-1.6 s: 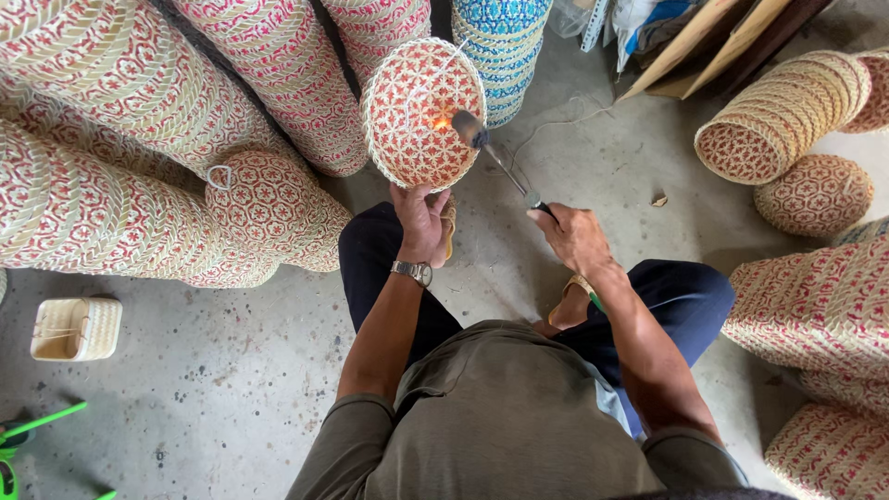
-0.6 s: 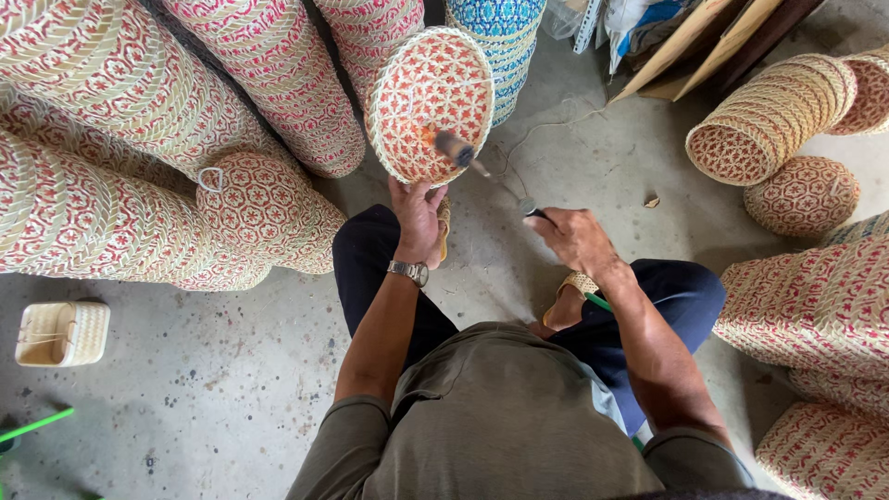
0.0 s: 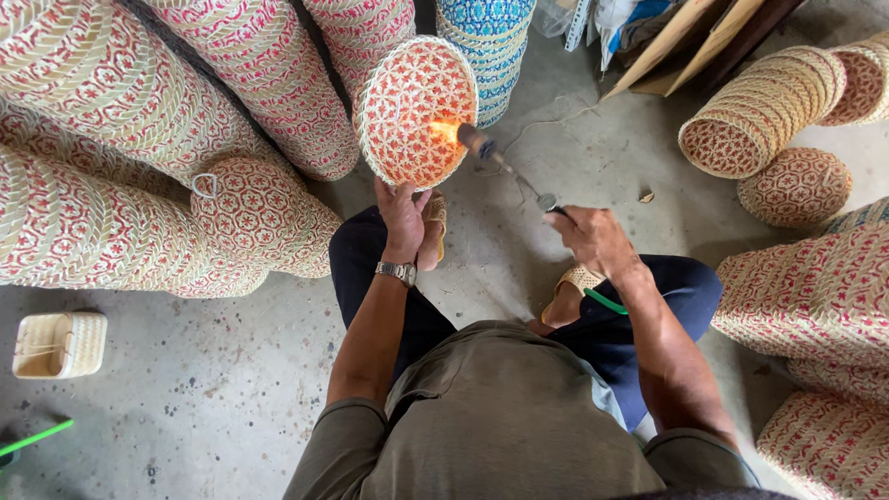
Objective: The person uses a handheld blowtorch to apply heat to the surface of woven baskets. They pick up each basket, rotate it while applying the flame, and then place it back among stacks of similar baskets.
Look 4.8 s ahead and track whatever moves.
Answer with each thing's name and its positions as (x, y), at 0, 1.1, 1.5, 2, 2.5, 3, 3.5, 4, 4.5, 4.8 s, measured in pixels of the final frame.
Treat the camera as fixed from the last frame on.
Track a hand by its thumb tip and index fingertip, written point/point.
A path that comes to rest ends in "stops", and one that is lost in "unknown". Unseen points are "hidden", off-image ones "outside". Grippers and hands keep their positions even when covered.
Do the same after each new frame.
handheld blowtorch with green hose: (522, 181) (557, 143) (566, 126) (544, 151) (543, 183) (535, 166) (541, 164) (535, 176) (534, 176) (525, 181)
red patterned woven dome basket: (417, 114) (472, 160) (491, 195) (484, 203) (435, 140) (380, 128) (364, 135) (364, 105) (369, 90) (369, 88)
left hand: (411, 182)/(390, 162) (407, 164)/(419, 170) (434, 170)/(421, 162) (524, 186)/(524, 189) (410, 137)/(411, 141) (326, 134)/(337, 140) (284, 142)/(304, 129) (291, 140)/(313, 117) (292, 116)/(316, 97) (291, 104)/(300, 101)
right hand: (548, 218)/(565, 232) (571, 190)/(579, 211) (553, 187)/(573, 197) (532, 212)/(552, 214) (570, 224)/(582, 246) (566, 208)/(577, 227) (573, 204)/(586, 224) (566, 221)/(576, 237) (565, 225)/(579, 241) (561, 225)/(574, 235)

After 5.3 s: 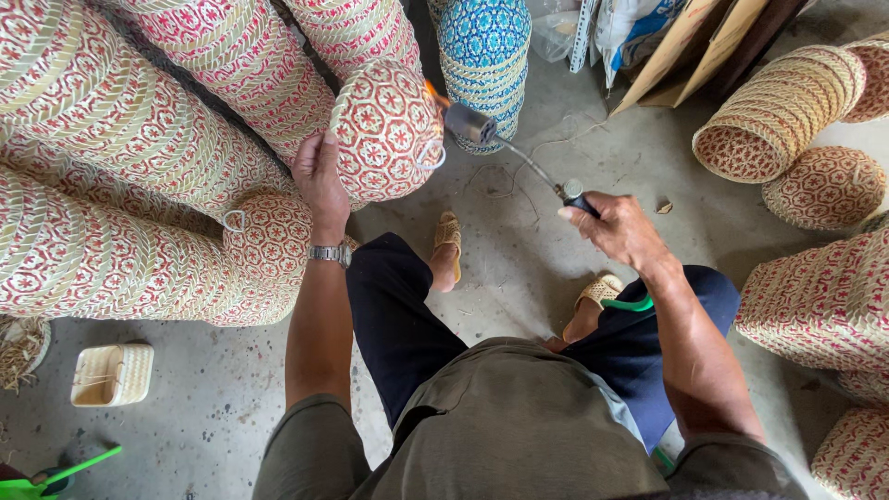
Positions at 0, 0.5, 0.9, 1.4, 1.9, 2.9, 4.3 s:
handheld blowtorch with green hose: (538, 169) (506, 189) (546, 183) (594, 116) (707, 231) (705, 212) (636, 151)
red patterned woven dome basket: (385, 132) (401, 135) (393, 123) (359, 139) (213, 216) (217, 231) (293, 231)
left hand: (328, 136)/(337, 136) (355, 147)/(362, 142) (326, 143)/(342, 129) (315, 161)/(308, 149) (186, 268)/(183, 253) (238, 224)/(185, 231) (464, 320)/(608, 318)
right hand: (560, 215)/(576, 224) (540, 228)/(557, 227) (575, 221)/(586, 232) (589, 147)/(605, 180) (718, 172)/(696, 200) (710, 173)/(690, 204) (608, 202)/(613, 215)

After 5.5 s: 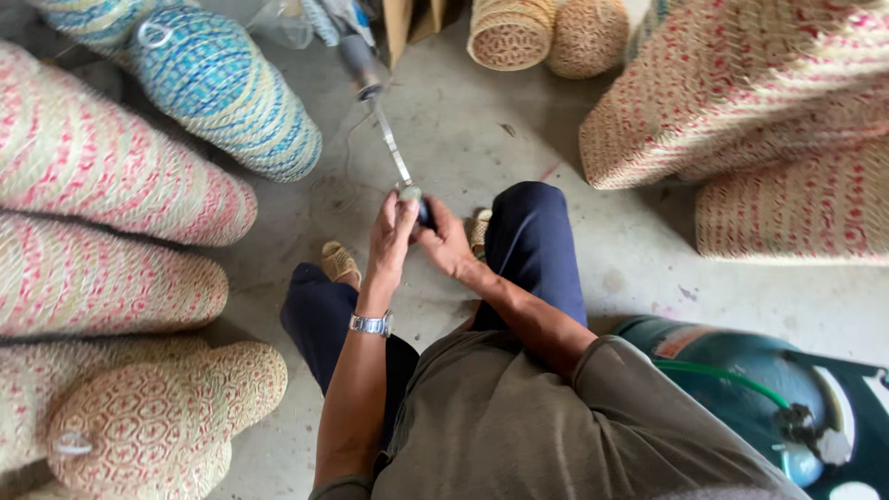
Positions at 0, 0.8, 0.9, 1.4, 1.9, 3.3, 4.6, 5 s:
handheld blowtorch with green hose: (393, 149) (359, 179) (356, 179) (374, 212) (360, 240) (370, 188) (478, 73) (446, 79)
stack of nested woven baskets: (513, 17) (513, 17) (513, 17) (513, 17) (528, 15) (466, 138) (408, 147) (406, 147)
red patterned woven dome basket: (508, 46) (508, 46) (508, 46) (508, 46) (523, 74) (460, 205) (396, 212) (397, 213)
red patterned woven dome basket: hidden hidden hidden hidden hidden (484, 75) (487, 54) (487, 54)
left hand: (411, 204)/(400, 190) (386, 214)/(391, 205) (384, 215)/(390, 207) (400, 251)/(403, 240) (405, 276)/(408, 270) (400, 226)/(406, 216) (391, 206)/(404, 210) (387, 176)/(394, 185)
right hand: (418, 229)/(419, 198) (520, 87)/(511, 104) (532, 63)/(520, 87) (540, 35)/(523, 58) (537, 31)/(528, 35) (477, 184)/(475, 176) (463, 131)/(473, 129) (448, 138)/(464, 139)

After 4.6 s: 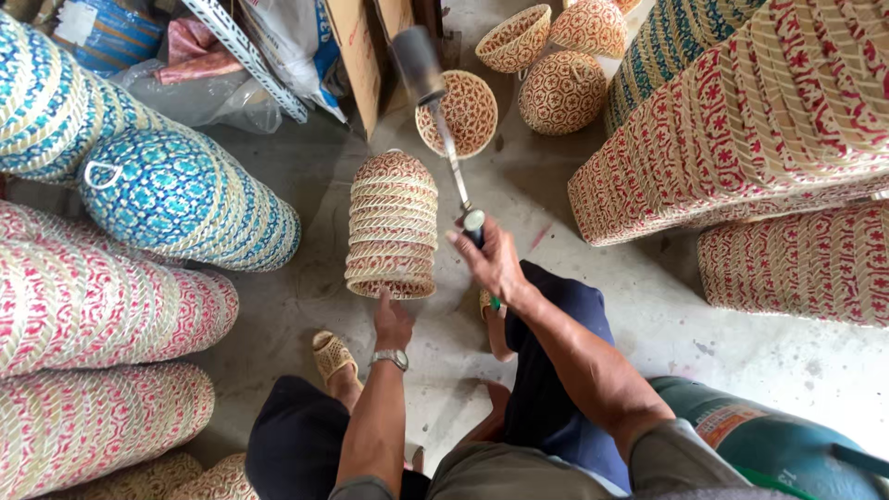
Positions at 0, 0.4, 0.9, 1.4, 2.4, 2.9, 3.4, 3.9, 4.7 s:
handheld blowtorch with green hose: (457, 169) (422, 178) (410, 189) (395, 216) (342, 335) (346, 337) (343, 333) (353, 342) (323, 342)
red patterned woven dome basket: (390, 285) (392, 281) (407, 327) (345, 353) (102, 433) (144, 427) (170, 433) (109, 421) (197, 404)
left hand: (383, 288)/(398, 286) (376, 253)/(384, 260) (407, 309)/(406, 306) (317, 362)/(326, 365) outside/(15, 479) (33, 485)/(73, 476) (81, 458)/(109, 471) outside/(33, 462) (134, 434)/(169, 431)
right hand: (449, 237)/(459, 227) (434, 246)/(451, 238) (425, 247)/(445, 234) (422, 261)/(438, 257) (412, 355)/(439, 358) (412, 355)/(442, 355) (403, 353)/(434, 351) (412, 356)/(440, 357) (388, 354)/(421, 350)

